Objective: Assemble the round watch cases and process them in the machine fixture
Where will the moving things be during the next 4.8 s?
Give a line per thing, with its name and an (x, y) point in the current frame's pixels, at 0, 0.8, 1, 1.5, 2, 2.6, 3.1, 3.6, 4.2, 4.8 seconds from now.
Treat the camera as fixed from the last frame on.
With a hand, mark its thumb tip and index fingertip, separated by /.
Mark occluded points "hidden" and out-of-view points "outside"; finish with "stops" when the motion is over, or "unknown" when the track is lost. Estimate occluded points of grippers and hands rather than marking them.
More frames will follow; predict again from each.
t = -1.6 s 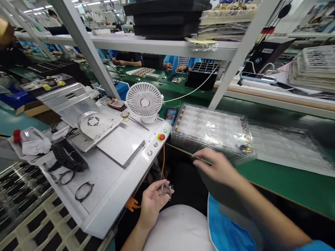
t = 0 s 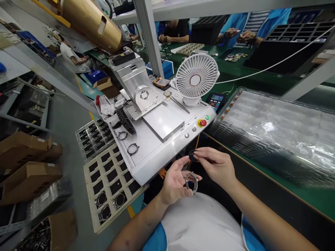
round silver watch case: (191, 183) (179, 182) (190, 183) (197, 183) (191, 175) (188, 173) (189, 173) (185, 172) (176, 172) (177, 167)
black round watch display: (193, 156) (173, 155) (184, 157) (197, 157) (201, 162) (189, 173) (190, 173) (185, 172) (176, 172) (177, 167)
left hand: (191, 194)/(188, 158) (182, 190)/(172, 157) (191, 190)/(182, 160) (201, 200)/(195, 168) (196, 190)/(189, 162) (189, 187)/(183, 166) (190, 187)/(182, 165) (189, 183)/(179, 166) (184, 179)/(173, 158) (185, 175)/(173, 155)
right hand: (196, 155)/(193, 156) (181, 127)/(188, 128) (183, 154)/(182, 157) (194, 158)/(194, 159) (197, 161)/(200, 165) (185, 175)/(196, 171) (183, 174)/(194, 168) (179, 174)/(189, 175) (179, 118)/(188, 124) (178, 167)/(187, 169)

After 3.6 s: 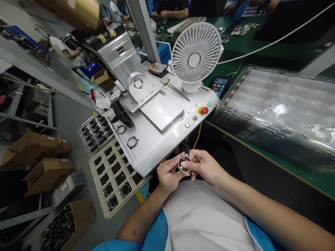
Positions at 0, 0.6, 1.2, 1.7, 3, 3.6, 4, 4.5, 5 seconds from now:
round silver watch case: (184, 164) (178, 158) (182, 156) (181, 156) (182, 156) outside outside outside outside
black round watch display: (184, 164) (178, 158) (182, 156) (181, 156) (182, 156) outside outside outside outside
clear plastic tray: (288, 103) (288, 103) (288, 103) (288, 103) (288, 103) (288, 103) (288, 103) (319, 95) (332, 90)
left hand: (189, 174)/(179, 157) (184, 169)/(173, 150) (186, 166)/(173, 147) (186, 165)/(174, 147) (187, 165)/(176, 147) (202, 173)/(200, 169) (197, 166)/(193, 165) (197, 164)/(192, 164) (201, 167)/(196, 164)
right hand: (178, 165)/(190, 165) (176, 107)/(188, 113) (178, 158)/(187, 160) (177, 159)/(188, 162) (178, 159)/(189, 162) outside outside outside outside

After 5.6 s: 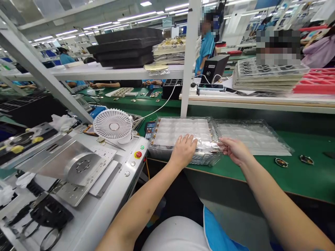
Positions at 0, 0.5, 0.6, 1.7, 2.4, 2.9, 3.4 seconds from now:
clear plastic tray: (184, 132) (190, 128) (189, 128) (187, 128) (188, 128) (193, 119) (192, 121)
left hand: (192, 145)/(195, 139) (190, 137)/(193, 136) (190, 136)/(194, 135) (194, 134)/(194, 136) (196, 132)/(196, 134) (194, 125)/(195, 127) (193, 126)/(194, 128)
right hand: (217, 138)/(219, 140) (219, 139)/(218, 141) (213, 143)/(213, 141) (213, 136)/(211, 137) (215, 136)/(210, 133) (211, 139)/(209, 136) (202, 133)/(203, 131)

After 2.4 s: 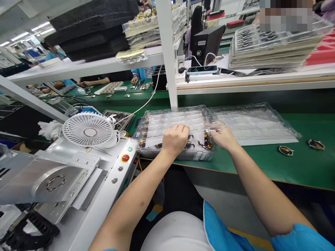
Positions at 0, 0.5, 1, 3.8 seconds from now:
clear plastic tray: (175, 125) (178, 116) (177, 118) hidden
left hand: (184, 129)/(185, 132) (181, 122)/(182, 124) (179, 124)/(180, 126) (164, 211)/(165, 217)
right hand: (208, 131)/(203, 127) (204, 133)/(202, 130) (194, 128)/(195, 125) unknown

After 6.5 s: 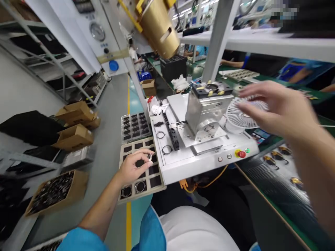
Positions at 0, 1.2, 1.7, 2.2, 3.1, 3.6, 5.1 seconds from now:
round silver watch case: (212, 87) (248, 164) (237, 164) (225, 190) (215, 189) (220, 197) (212, 197)
round silver watch case: (149, 158) (226, 78) (243, 70) (243, 70) (243, 70) hidden hidden
black round watch display: (269, 157) (269, 157) (269, 157) (269, 157) (272, 156) (232, 180) (214, 172)
left hand: (150, 161)/(147, 165) (220, 115)/(214, 90) (213, 158)/(212, 151) (225, 199)/(223, 182) (219, 197)/(215, 182) (222, 208)/(224, 180) (215, 210)/(210, 173)
right hand: (236, 104)/(236, 97) (247, 167)/(249, 154) (237, 165)/(244, 148) (221, 206)/(228, 178) (268, 159)/(273, 158) (236, 187)/(231, 187) (219, 166)/(217, 168)

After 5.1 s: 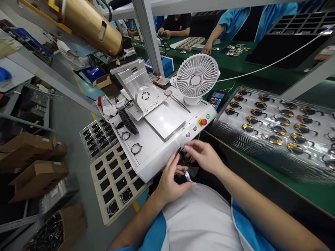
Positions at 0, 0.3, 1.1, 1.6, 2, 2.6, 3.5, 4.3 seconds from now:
round silver watch case: (187, 176) (196, 176) (189, 174) (183, 168) (184, 168) (184, 169) (172, 163) (179, 163)
black round watch display: (183, 153) (193, 148) (196, 153) (185, 167) (185, 168) (186, 169) (172, 163) (178, 164)
left hand: (193, 185)/(180, 154) (202, 187)/(196, 157) (194, 185)/(193, 165) (186, 181)/(180, 160) (187, 181)/(179, 161) (187, 180)/(179, 161) (173, 168)/(170, 156) (184, 170)/(175, 153)
right hand: (183, 147)/(185, 147) (191, 148)/(189, 147) (191, 157)/(195, 157) (182, 173)/(192, 167) (184, 171)/(190, 164) (182, 170)/(189, 161) (178, 127)/(187, 130) (176, 167)/(186, 167)

